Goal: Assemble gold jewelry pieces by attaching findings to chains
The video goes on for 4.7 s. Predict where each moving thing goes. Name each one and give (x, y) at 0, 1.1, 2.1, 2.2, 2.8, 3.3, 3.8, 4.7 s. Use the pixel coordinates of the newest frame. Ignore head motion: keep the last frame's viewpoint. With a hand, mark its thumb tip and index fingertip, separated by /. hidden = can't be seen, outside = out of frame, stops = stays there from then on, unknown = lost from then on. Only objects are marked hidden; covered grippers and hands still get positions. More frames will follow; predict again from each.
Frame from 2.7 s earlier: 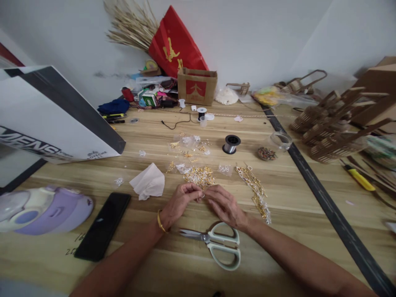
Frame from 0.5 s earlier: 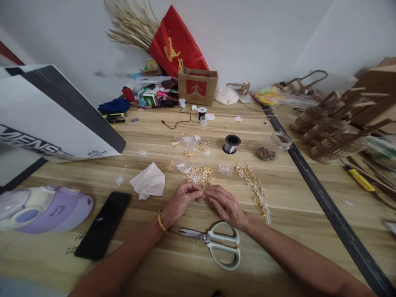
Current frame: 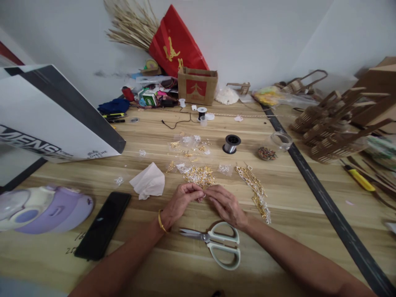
left hand: (204, 194)/(203, 195) (207, 197)/(207, 198) stops
right hand: (212, 201)/(202, 193) (211, 196)/(208, 198) stops

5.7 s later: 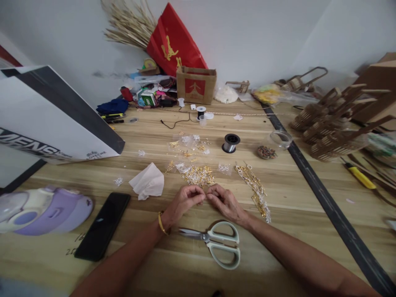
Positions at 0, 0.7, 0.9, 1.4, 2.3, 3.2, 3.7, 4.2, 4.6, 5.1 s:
small gold beaded jewelry piece: (206, 196) (205, 197) (206, 198) (205, 197) (200, 190) (205, 199) stops
left hand: (207, 197)/(205, 199) (204, 197)/(204, 198) (204, 200)/(203, 202) (205, 198)/(204, 200) (203, 191)/(200, 193) (207, 199)/(204, 201) stops

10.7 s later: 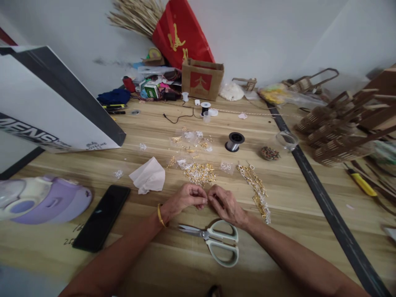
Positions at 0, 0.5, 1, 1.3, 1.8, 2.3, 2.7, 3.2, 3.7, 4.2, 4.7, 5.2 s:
small gold beaded jewelry piece: (207, 200) (207, 198) (205, 197) (206, 197) (206, 198) (205, 199) (201, 190) (204, 192) (205, 195) stops
left hand: (209, 202)/(207, 201) (209, 199)/(207, 198) (208, 197)/(207, 196) (208, 196)/(209, 198) (209, 197)/(207, 199) (208, 198)/(206, 199) (204, 189)/(202, 191) (205, 192)/(203, 193) (206, 195)/(205, 196) (206, 200)/(206, 202) (210, 201)/(208, 204) (210, 197)/(207, 200)
right hand: (210, 199)/(209, 202) (211, 199)/(210, 202) (211, 196)/(211, 200) (212, 194)/(212, 198) (211, 192)/(212, 197) (212, 188)/(211, 190) (208, 196)/(208, 196) (210, 192)/(211, 198) (211, 192)/(214, 196) (208, 201)/(205, 201) (207, 200)/(210, 203) (209, 197)/(208, 198)

